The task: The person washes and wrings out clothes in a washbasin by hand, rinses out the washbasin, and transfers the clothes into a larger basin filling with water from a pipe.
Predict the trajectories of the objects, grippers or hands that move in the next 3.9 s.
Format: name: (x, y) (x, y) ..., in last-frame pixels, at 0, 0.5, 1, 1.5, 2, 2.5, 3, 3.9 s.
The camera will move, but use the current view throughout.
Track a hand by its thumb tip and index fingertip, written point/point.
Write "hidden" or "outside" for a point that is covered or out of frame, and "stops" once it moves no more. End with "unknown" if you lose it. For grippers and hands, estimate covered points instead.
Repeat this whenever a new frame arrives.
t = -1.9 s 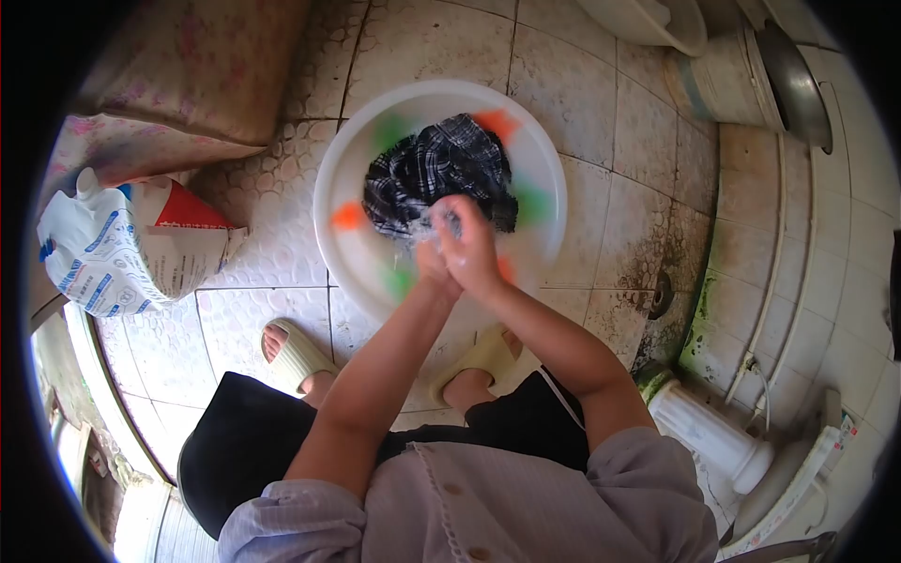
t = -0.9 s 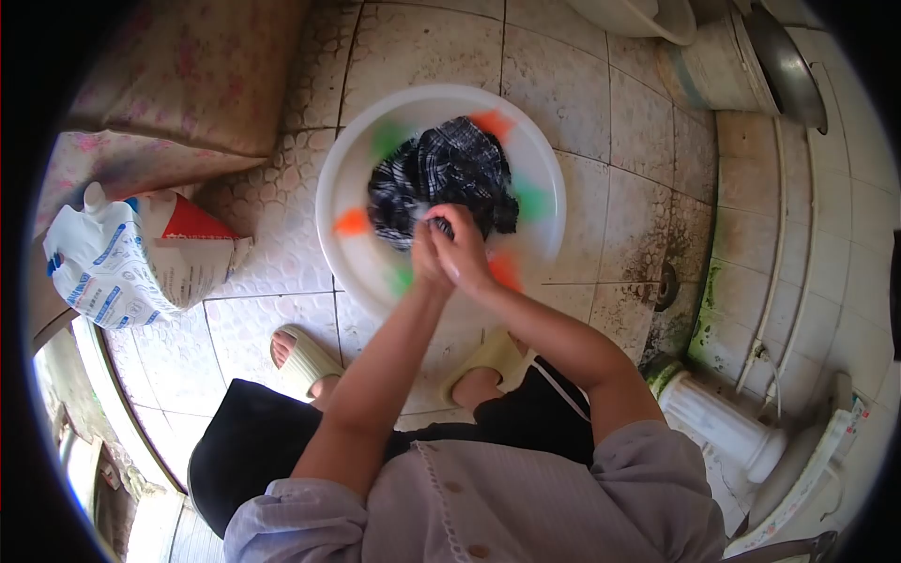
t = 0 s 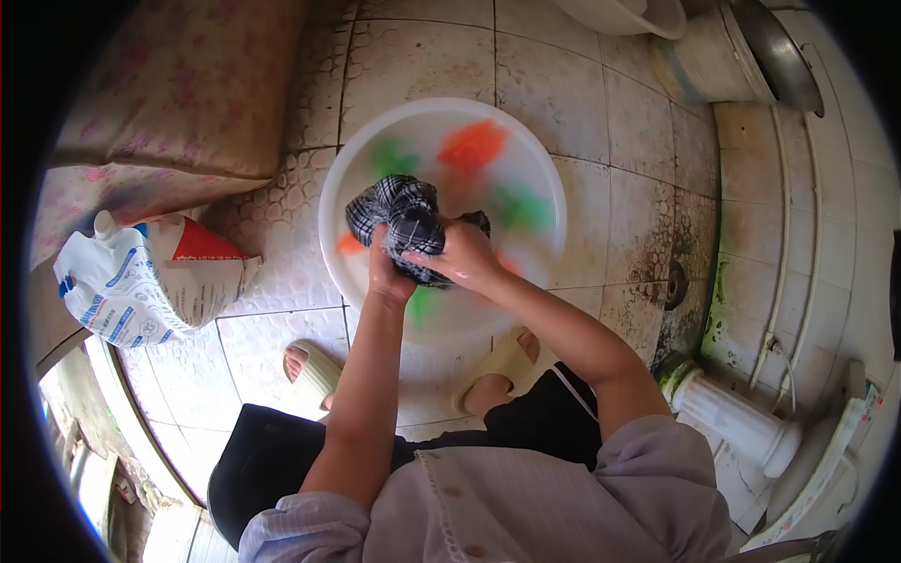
black and white plaid garment: (405, 222) (452, 201) (455, 196) (464, 224) (474, 224) outside outside outside
white washbasin with orange and green pattern: (442, 221) (442, 221) (442, 221) (442, 221) (442, 221) (442, 221) (448, 220) (715, 247)
left hand: (380, 221)/(413, 209) (422, 195)/(459, 182) (427, 193)/(448, 182) (457, 208)/(492, 203) (497, 207)/(480, 211) (425, 102)/(376, 59) (332, 197)/(322, 194) (605, 181)/(602, 167)
right hand: (407, 260)/(423, 232) (463, 194)/(469, 170) (497, 196)/(473, 190) (499, 183)/(468, 186) (494, 200)/(474, 203) (722, 4)/outside (537, 267)/(530, 262) (680, 272)/(667, 250)

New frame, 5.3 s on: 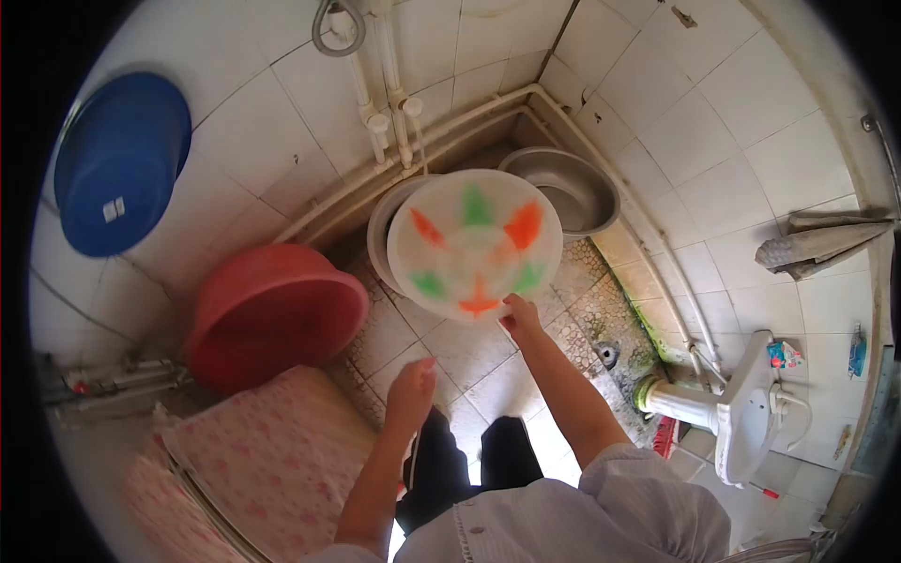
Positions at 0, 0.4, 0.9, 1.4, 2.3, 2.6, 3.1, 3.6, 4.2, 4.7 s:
white washbasin with orange and green pattern: (474, 245) (455, 181) (427, 172) (436, 173) (450, 181) (470, 193) (602, 288) (572, 225) (459, 168) (444, 175)
left hand: (432, 373)/(431, 362) (440, 233)/(437, 227) (463, 175)/(458, 154) (450, 179)/(449, 155) (463, 243)/(472, 237) (405, 182)/(407, 180) (427, 190)/(429, 195) (426, 176)/(428, 172) (416, 215)/(419, 204) (469, 240)/(481, 217)
right hand: (506, 296)/(508, 293) (483, 236)/(485, 236) (475, 218)/(472, 219) (472, 223)/(467, 226) (476, 230)/(474, 232) (489, 256)/(490, 260) (583, 340)/(571, 330) (591, 290)/(596, 284) (487, 218)/(488, 217) (478, 220)/(478, 219)

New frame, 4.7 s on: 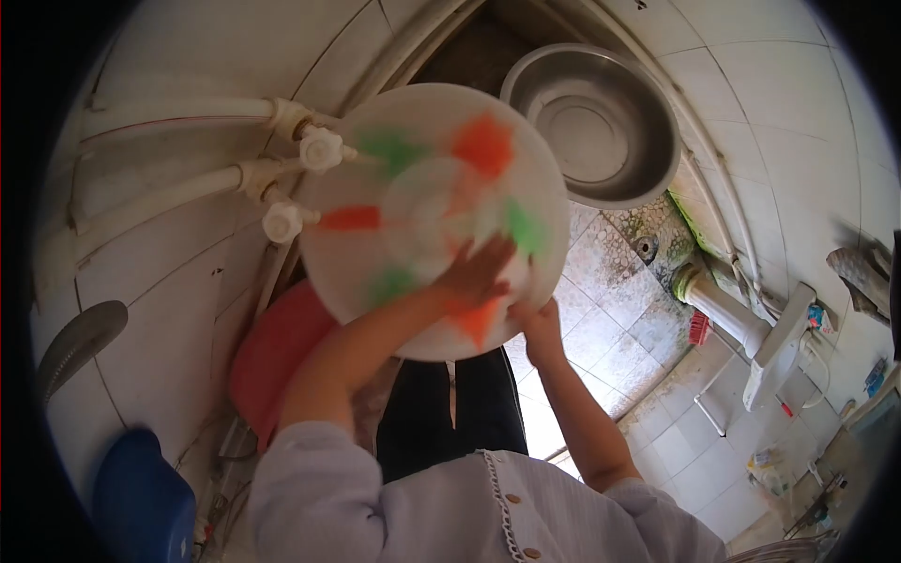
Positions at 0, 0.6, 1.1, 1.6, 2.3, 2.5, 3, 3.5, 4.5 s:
white washbasin with orange and green pattern: (434, 222) (417, 252) (408, 245) (422, 242) (407, 258) (437, 240) (403, 250) (460, 222) (597, 306)
left hand: (500, 292)/(507, 249) (459, 182)/(478, 155) (452, 174)/(435, 138) (430, 191)/(424, 154) (456, 208)/(466, 175) (394, 178)/(407, 151) (484, 230)/(473, 200) (366, 242)/(363, 224) (515, 345)/(507, 331)
right hand: (514, 308)/(512, 293) (516, 325)/(505, 310) (495, 336)/(489, 319) (508, 328)/(503, 313) (504, 336)/(497, 317) (516, 325)/(511, 308) (493, 327)/(488, 309) (524, 304)/(522, 290) (640, 373)/(640, 350)

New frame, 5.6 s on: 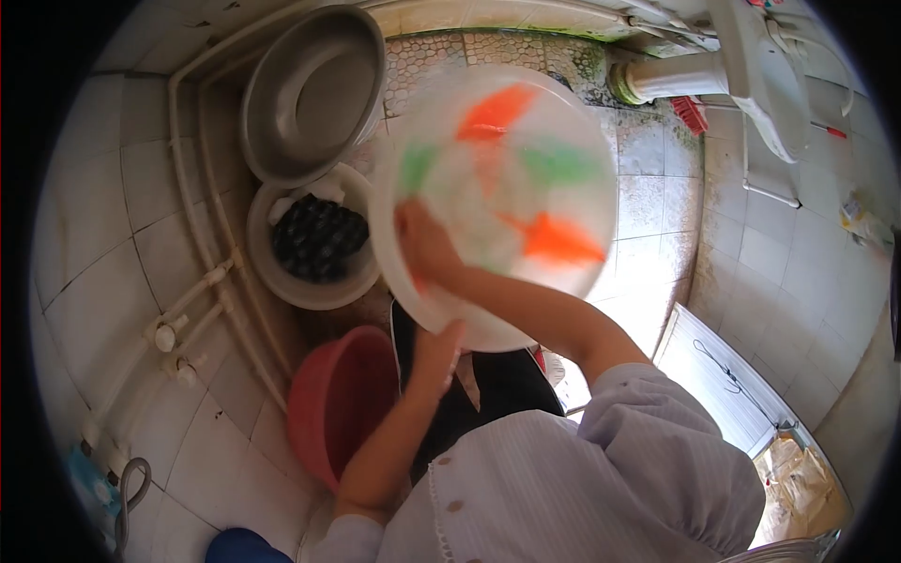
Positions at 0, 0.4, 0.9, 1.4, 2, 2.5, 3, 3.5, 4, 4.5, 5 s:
black and white plaid garment: (318, 238) (318, 238) (318, 238) (318, 238) (318, 238) (316, 241) (319, 257) (309, 267) (306, 272) (298, 281) (298, 281)
white washbasin with orange and green pattern: (493, 205) (442, 224) (454, 187) (500, 140) (444, 158) (444, 158) (410, 182) stops
white garment with blue print: (318, 191) (318, 191) (318, 191) (318, 191) (318, 191) (318, 191) (318, 191) (314, 206) (317, 205) (327, 212) (343, 207)
left hand: (459, 321)/(455, 304) (429, 318)/(425, 303) (421, 280)/(419, 272) (374, 293)/(372, 289) (327, 252)/(314, 249) (326, 232)/(306, 227) (336, 259)/(331, 254) (327, 269)/(323, 266) (323, 251)/(311, 247) (296, 245)/(298, 241) (343, 233)/(333, 228)
right hand: (403, 229)/(401, 220) (543, 233)/(563, 202) (516, 226)/(509, 224) (519, 188)/(508, 186) (478, 188)/(487, 178) (484, 175)/(496, 167) (316, 225)/(307, 217) (335, 220)/(333, 217) (303, 210)/(301, 214) (302, 216)/(299, 206) (341, 219)/(331, 205)

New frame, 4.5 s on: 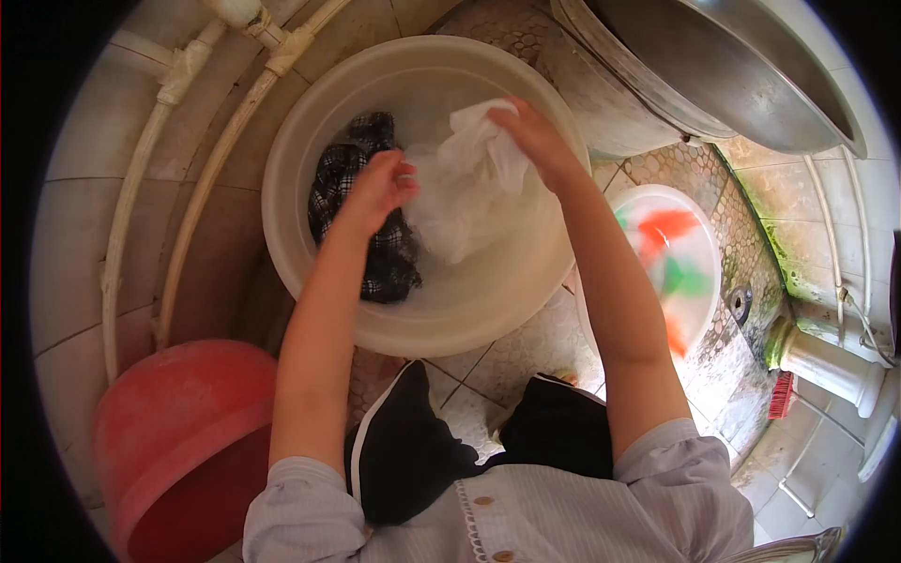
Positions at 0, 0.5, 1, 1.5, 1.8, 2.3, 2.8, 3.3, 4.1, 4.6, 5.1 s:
white garment with blue print: (465, 180) (469, 204) (458, 193) (458, 215) (458, 181) (444, 195) (452, 223) (443, 224) (432, 224) (421, 233) (397, 232)
left hand: (400, 154)/(405, 157) (468, 230)/(455, 207) (427, 186)/(417, 169) (424, 213)/(432, 225) (378, 143)/(381, 143) (453, 207)/(429, 185) (420, 205)/(441, 214) (428, 244)/(424, 219) (448, 203)/(432, 203) (424, 203)/(404, 178) (375, 181)/(392, 176)
right hand: (494, 115)/(494, 103) (478, 211)/(485, 178) (498, 130)/(502, 117) (475, 206)/(478, 202) (545, 100)/(542, 113) (470, 214)/(469, 188) (412, 261)/(408, 243) (491, 151)/(488, 153) (460, 243)/(463, 240) (465, 211)/(461, 202) (450, 235)/(449, 210)

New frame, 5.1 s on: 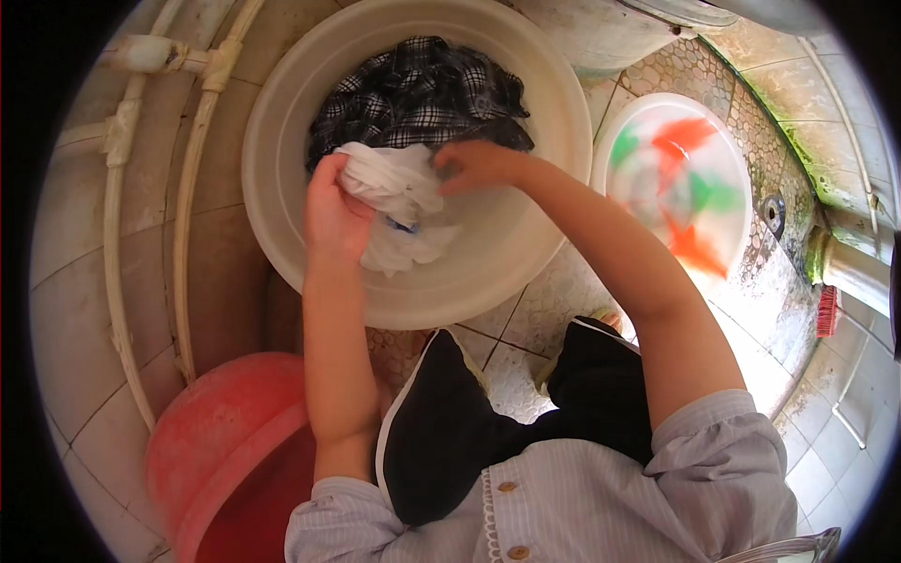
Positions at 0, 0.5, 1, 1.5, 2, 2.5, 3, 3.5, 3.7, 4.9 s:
white garment with blue print: (396, 200) (369, 137) (414, 176) (395, 170) (394, 158) (431, 176) (314, 161) (417, 178) (423, 176) (428, 171)
left hand: (338, 155)/(356, 144) (243, 172)/(250, 151) (438, 192)/(406, 162) (307, 159)/(306, 135) (343, 145)/(326, 123) (424, 182)/(406, 159) (211, 180)/(210, 148) (423, 213)/(393, 175) (429, 222)/(410, 186) (409, 183)/(380, 166)
right hand: (443, 189)/(438, 164) (447, 54)/(423, 63) (460, 163)/(456, 147) (427, 71)/(422, 64) (412, 76)/(403, 59) (467, 156)/(464, 141) (391, 32)/(379, 19) (461, 185)/(454, 170) (463, 190)/(461, 182) (448, 182)/(420, 167)

